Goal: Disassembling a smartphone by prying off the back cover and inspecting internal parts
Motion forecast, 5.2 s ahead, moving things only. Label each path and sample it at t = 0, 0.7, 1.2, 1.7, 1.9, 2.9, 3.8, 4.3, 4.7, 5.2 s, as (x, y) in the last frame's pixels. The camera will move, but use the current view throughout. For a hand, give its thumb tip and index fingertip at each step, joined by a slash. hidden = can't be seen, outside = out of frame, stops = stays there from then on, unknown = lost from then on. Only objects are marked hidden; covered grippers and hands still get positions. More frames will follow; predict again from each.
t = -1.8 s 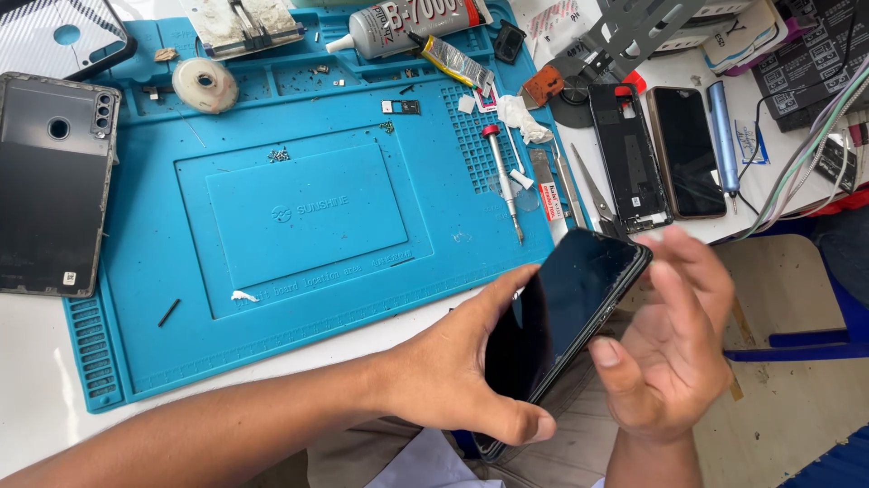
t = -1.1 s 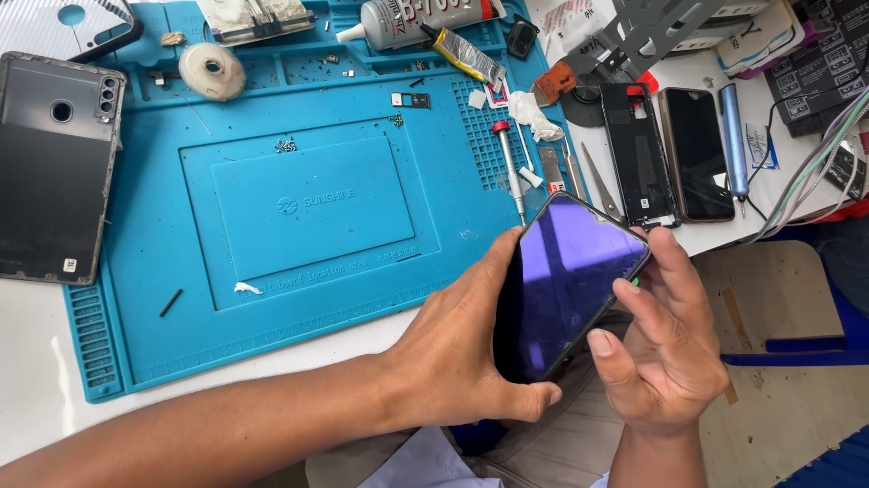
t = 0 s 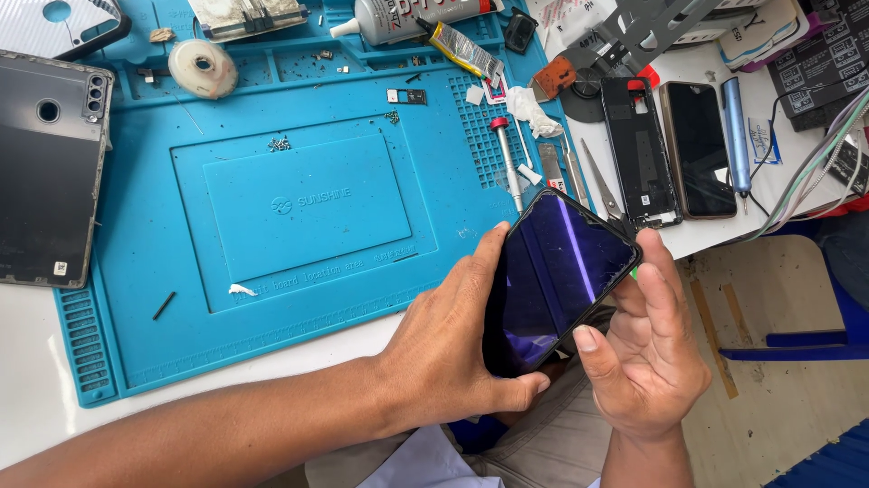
black Samsung smartphone with cracked screen: (554, 281) (556, 280) (555, 280) (555, 280) (554, 280) (553, 284) (551, 291) (551, 298) (553, 305) (555, 307)
left hand: (541, 387)/(498, 223) (540, 381)/(500, 222) (540, 382)/(499, 222) (540, 381)/(500, 223) (540, 382)/(500, 222) (540, 386)/(501, 225) (539, 391)/(501, 233) (542, 399)/(500, 238) (554, 409)/(534, 248) (548, 415)/(514, 239)
right hand: (589, 330)/(650, 271) (586, 331)/(648, 273) (586, 332)/(649, 271) (586, 330)/(646, 272) (585, 331)/(646, 273) (584, 336)/(643, 275) (597, 326)/(653, 262) (601, 328)/(647, 269) (604, 341)/(643, 270) (601, 344)/(641, 277)

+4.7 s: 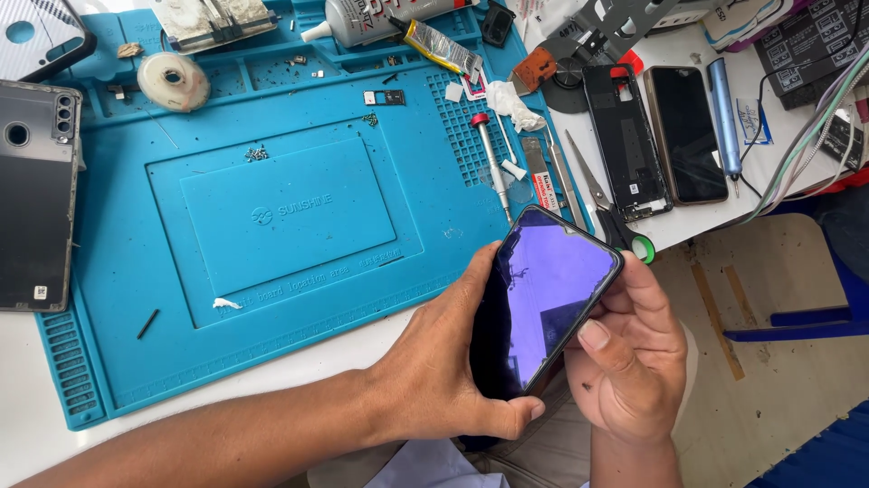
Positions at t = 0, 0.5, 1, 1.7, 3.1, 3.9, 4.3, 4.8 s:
black Samsung smartphone with cracked screen: (538, 301) (540, 303) (537, 301) (538, 304) (545, 306) (543, 307) (541, 332) (535, 342)
left hand: (539, 407)/(516, 244) (536, 413)/(495, 236) (540, 408)/(501, 236) (537, 412)/(501, 234) (538, 419)/(498, 239) (541, 420)/(500, 239) (548, 437)/(550, 297) (541, 438)/(543, 313)
right hand: (593, 334)/(629, 260) (590, 338)/(628, 268) (584, 337)/(617, 265) (592, 338)/(608, 265) (591, 345)/(601, 268) (592, 346)/(614, 264) (596, 350)/(629, 289) (589, 348)/(580, 325)

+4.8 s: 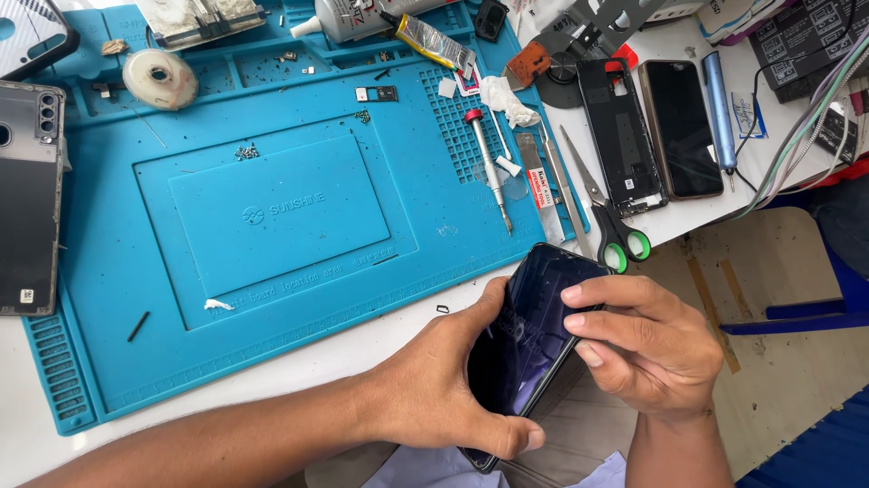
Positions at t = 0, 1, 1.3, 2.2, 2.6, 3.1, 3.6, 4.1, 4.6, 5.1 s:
black Samsung smartphone with cracked screen: (530, 339) (527, 335) (522, 337) (528, 329) (529, 330) (545, 336) (546, 330) (542, 326) (540, 313) (535, 297)
left hand: (536, 436)/(537, 309) (540, 424)/(542, 294) (540, 412)/(547, 322) (543, 414)/(557, 279) (536, 416)/(561, 300) (537, 444)/(545, 268) (537, 441)/(526, 262) (532, 433)/(535, 266) (525, 428)/(500, 250) (521, 398)/(476, 232)
right hand: (585, 344)/(576, 321) (587, 322)/(569, 311) (595, 323)/(583, 289) (590, 315)/(577, 326) (627, 331)/(615, 335) (641, 340)/(643, 347) (628, 363)/(600, 378) (594, 338)/(595, 334) (635, 369)/(621, 377) (590, 324)/(583, 356)

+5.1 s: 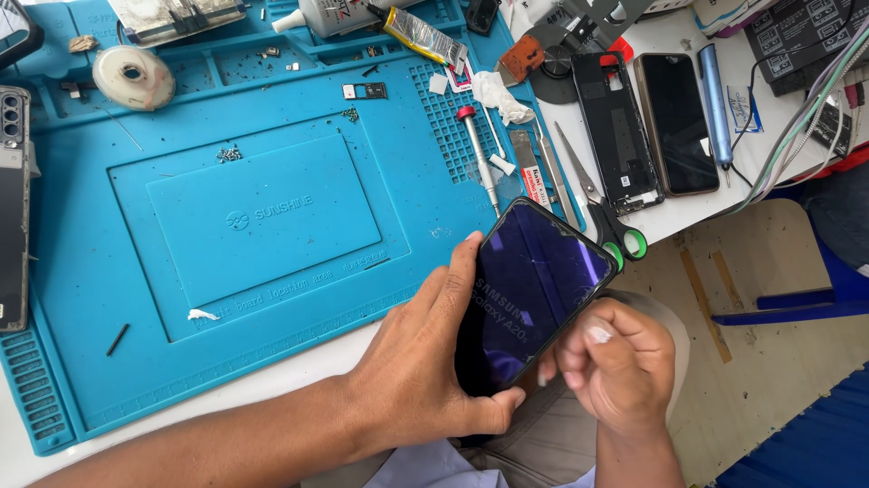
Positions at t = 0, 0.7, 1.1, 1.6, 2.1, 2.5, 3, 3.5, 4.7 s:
black Samsung smartphone with cracked screen: (530, 298) (523, 291) (528, 294) (533, 302) (535, 304) (537, 309) (539, 309) (531, 324) (531, 325)
left hand: (516, 402)/(468, 231) (510, 395)/(463, 230) (510, 398)/(468, 231) (509, 411)/(473, 238) (512, 414)/(478, 241) (513, 417)/(482, 244) (515, 417)/(482, 244) (526, 441)/(489, 248) (525, 443)/(488, 249)
right hand: (586, 324)/(579, 357) (590, 326)/(588, 327) (571, 346)/(595, 295) (575, 343)/(557, 282) (575, 345)/(554, 274) (575, 352)/(561, 282) (578, 351)/(559, 279) (584, 345)/(582, 244) (581, 357)/(577, 249)

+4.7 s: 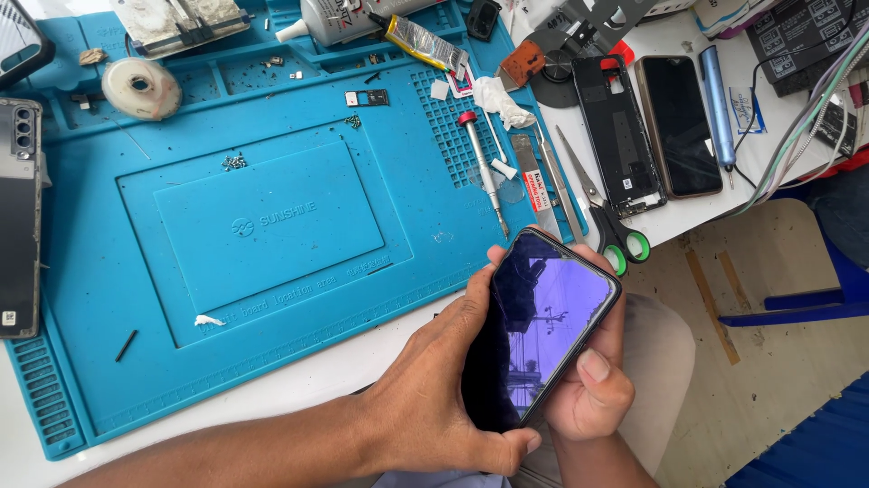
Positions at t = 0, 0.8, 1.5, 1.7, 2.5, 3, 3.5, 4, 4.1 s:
black Samsung smartphone with cracked screen: (534, 328) (523, 323) (481, 308) (487, 306) (494, 301) (493, 304) (475, 300) (489, 301) (485, 302)
left hand: (528, 446)/(490, 252) (524, 439)/(482, 253) (512, 399)/(455, 252) (513, 399)/(464, 244) (518, 397)/(469, 245) (517, 399)/(469, 249) (476, 315)/(461, 258) (523, 393)/(465, 252) (517, 393)/(463, 254)
right hand: (584, 360)/(579, 253) (630, 300)/(592, 276) (658, 311)/(700, 286) (723, 298)/(735, 290) (701, 285)/(741, 247) (693, 271)/(705, 265) (646, 261)/(654, 256) (636, 271)/(639, 244) (636, 271)/(638, 246)

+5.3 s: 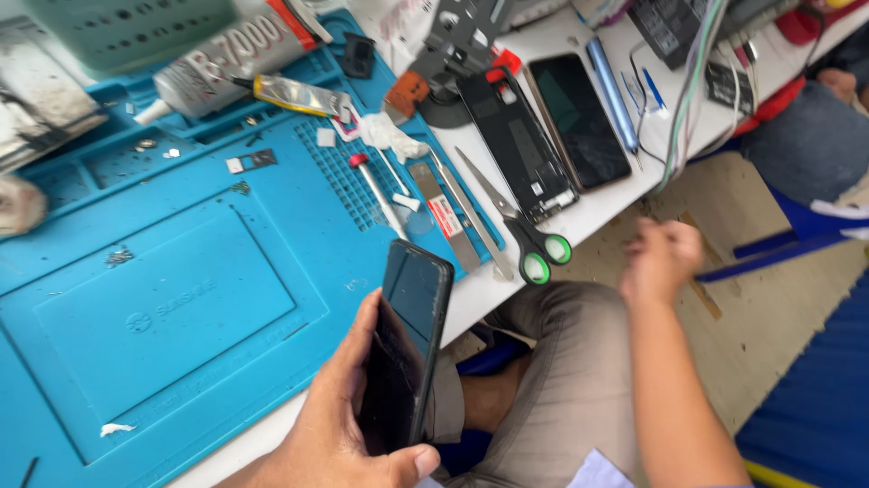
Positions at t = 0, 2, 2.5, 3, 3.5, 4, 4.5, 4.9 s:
black Samsung smartphone with cracked screen: (405, 350) (401, 356) (389, 359) (388, 361) (393, 360) (399, 359) (404, 356) (410, 358)
left hand: (429, 448)/(382, 292) (372, 353)/(380, 312) (410, 459)/(370, 300) (404, 467)/(367, 294) (410, 476)/(369, 299) (422, 473)/(362, 296) (429, 469)/(355, 299) (431, 473)/(358, 299)
right hand: (646, 221)/(662, 231) outside (584, 300)/(581, 281) (476, 387)/(470, 375) (476, 361)/(469, 345) (477, 352)/(476, 335) (476, 351)/(476, 340) (483, 356)/(480, 351)

